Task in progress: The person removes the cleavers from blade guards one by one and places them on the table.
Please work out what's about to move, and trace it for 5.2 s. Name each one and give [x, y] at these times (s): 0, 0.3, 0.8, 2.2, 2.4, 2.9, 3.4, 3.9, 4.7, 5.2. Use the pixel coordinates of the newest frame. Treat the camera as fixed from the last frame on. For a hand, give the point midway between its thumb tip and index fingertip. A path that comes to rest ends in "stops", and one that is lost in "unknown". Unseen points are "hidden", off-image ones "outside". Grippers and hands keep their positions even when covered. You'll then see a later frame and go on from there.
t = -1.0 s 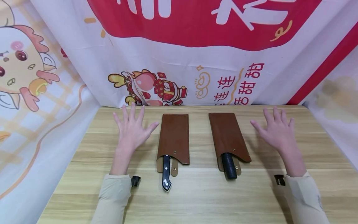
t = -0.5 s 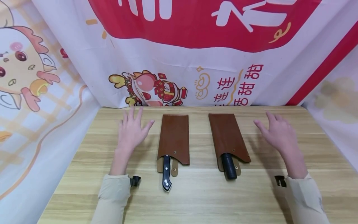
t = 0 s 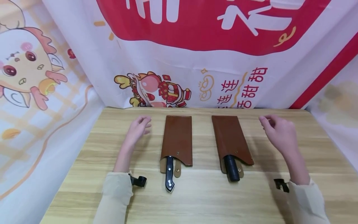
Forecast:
left hand: [148, 117] [150, 120] [153, 122] [156, 125] [157, 124] [157, 125] stops
right hand: [258, 118] [251, 116] [233, 115] [187, 128] [183, 131] [176, 139] [173, 145] [172, 149] [171, 157] [169, 166]

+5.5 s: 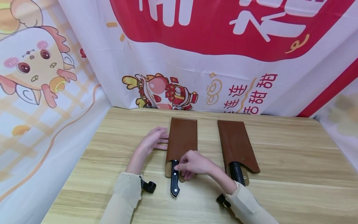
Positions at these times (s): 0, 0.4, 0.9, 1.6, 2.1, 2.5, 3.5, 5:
brown leather blade guard: [182, 141] [182, 141] [182, 139] [172, 126] [169, 122] [165, 120] [157, 116] [142, 112]
silver cleaver with riveted black handle: [175, 175] [176, 175] [176, 176] [181, 159] [180, 152] [178, 155] [175, 154] [183, 154]
left hand: [165, 130] [168, 132] [171, 137] [160, 124] [155, 120] [151, 119] [143, 116] [128, 113]
right hand: [174, 170] [174, 171] [175, 171] [177, 156] [178, 150] [177, 157] [178, 165] [202, 181]

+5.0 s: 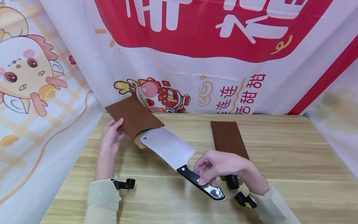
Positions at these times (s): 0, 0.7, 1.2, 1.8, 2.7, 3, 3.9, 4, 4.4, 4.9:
brown leather blade guard: [133, 117] [127, 117] [128, 118] [139, 122] [154, 130] [157, 132] [159, 137] [159, 137] [160, 139] [160, 140]
silver cleaver with riveted black handle: [175, 157] [183, 149] [196, 126] [200, 118] [194, 126] [192, 129] [190, 137] stops
left hand: [121, 118] [115, 118] [114, 118] [124, 118] [141, 122] [145, 123] [148, 128] [148, 128] [149, 130] [150, 132]
right hand: [196, 182] [206, 167] [213, 156] [203, 146] [192, 150] [190, 153] [186, 158] stops

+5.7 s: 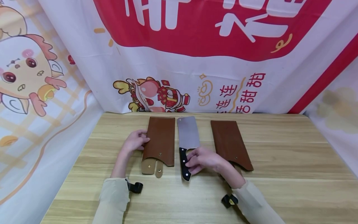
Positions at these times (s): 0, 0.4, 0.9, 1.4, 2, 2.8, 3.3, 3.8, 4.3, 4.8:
left hand: [146, 136] [146, 134] [154, 128] [175, 125] [199, 129] [212, 135] [214, 137] [215, 138] [216, 140] [216, 141]
right hand: [183, 163] [184, 162] [211, 149] [227, 149] [237, 151] [238, 155] [236, 157] [234, 158] [234, 162] [234, 163]

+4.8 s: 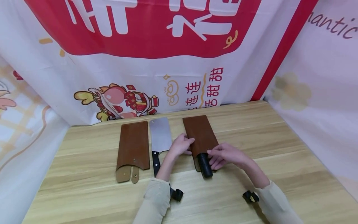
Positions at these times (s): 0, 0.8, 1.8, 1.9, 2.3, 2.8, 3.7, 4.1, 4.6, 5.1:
right hand: [205, 155] [205, 160] [203, 163] [203, 163] [204, 163] [205, 164] [204, 161] stops

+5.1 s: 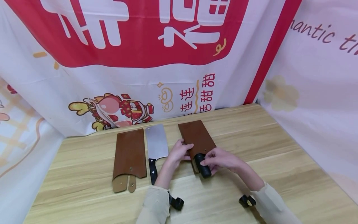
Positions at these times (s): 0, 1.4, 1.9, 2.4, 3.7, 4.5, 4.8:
brown leather blade guard: [199, 139] [198, 139] [198, 139] [198, 139] [182, 121] [167, 115] [167, 115]
black cleaver with round handle: [203, 165] [203, 165] [203, 165] [203, 165] [194, 155] [192, 152] [193, 151]
left hand: [188, 142] [188, 142] [189, 142] [190, 141] [172, 125] [157, 121] [157, 120]
right hand: [201, 165] [201, 165] [202, 165] [201, 165] [192, 165] [195, 169] [196, 170]

